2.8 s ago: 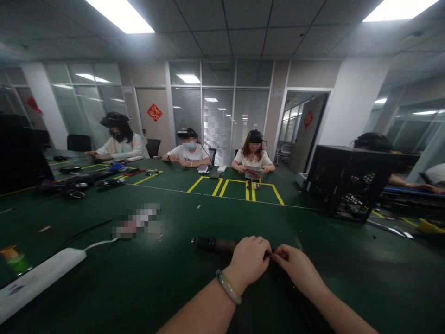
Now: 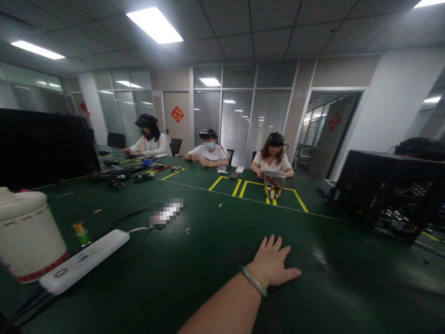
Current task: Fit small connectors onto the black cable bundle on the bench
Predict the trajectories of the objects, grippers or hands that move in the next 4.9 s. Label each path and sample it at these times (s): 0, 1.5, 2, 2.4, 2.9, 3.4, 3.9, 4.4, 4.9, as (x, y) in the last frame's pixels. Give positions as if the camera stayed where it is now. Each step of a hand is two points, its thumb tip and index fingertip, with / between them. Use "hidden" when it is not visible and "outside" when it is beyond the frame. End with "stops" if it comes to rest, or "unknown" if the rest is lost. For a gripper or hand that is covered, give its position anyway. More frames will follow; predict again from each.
black cable bundle: hidden hidden hidden hidden (284, 247) (282, 252) (277, 246) (283, 249) (287, 258)
left hand: (303, 273)/(292, 246) (303, 273)/(291, 247) (282, 232)/(282, 226) (278, 230)/(279, 227) (296, 261)/(288, 240) (284, 259)/(286, 250) (284, 257)/(284, 241) (287, 255)/(287, 246) (290, 265)/(290, 257)

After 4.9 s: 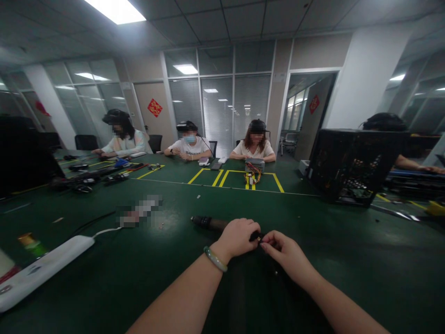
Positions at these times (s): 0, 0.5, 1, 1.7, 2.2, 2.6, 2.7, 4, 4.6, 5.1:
black cable bundle: (254, 236) (260, 238) (260, 239) (260, 239) (262, 239) (263, 238) (263, 238) (258, 236) stops

